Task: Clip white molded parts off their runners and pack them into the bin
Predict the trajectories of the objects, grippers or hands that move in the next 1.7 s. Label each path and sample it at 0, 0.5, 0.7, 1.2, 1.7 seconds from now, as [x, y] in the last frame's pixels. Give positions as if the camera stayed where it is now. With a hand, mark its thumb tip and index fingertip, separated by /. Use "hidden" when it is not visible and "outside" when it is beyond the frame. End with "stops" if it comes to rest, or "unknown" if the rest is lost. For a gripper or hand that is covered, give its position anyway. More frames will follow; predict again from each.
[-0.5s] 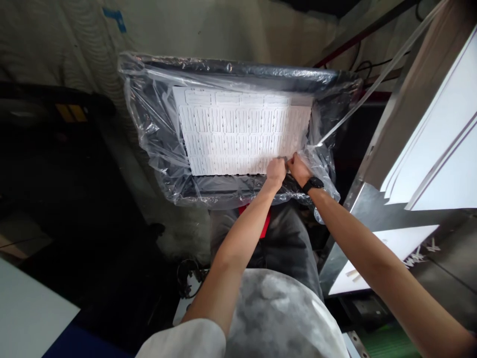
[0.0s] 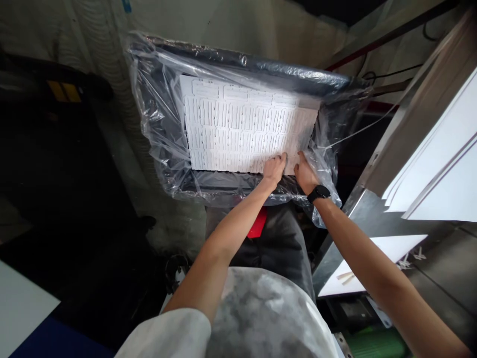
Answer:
left hand: [287, 169]/[284, 160] [290, 174]/[292, 164] [294, 175]/[296, 166] [294, 176]/[298, 167] [294, 175]/[302, 173]

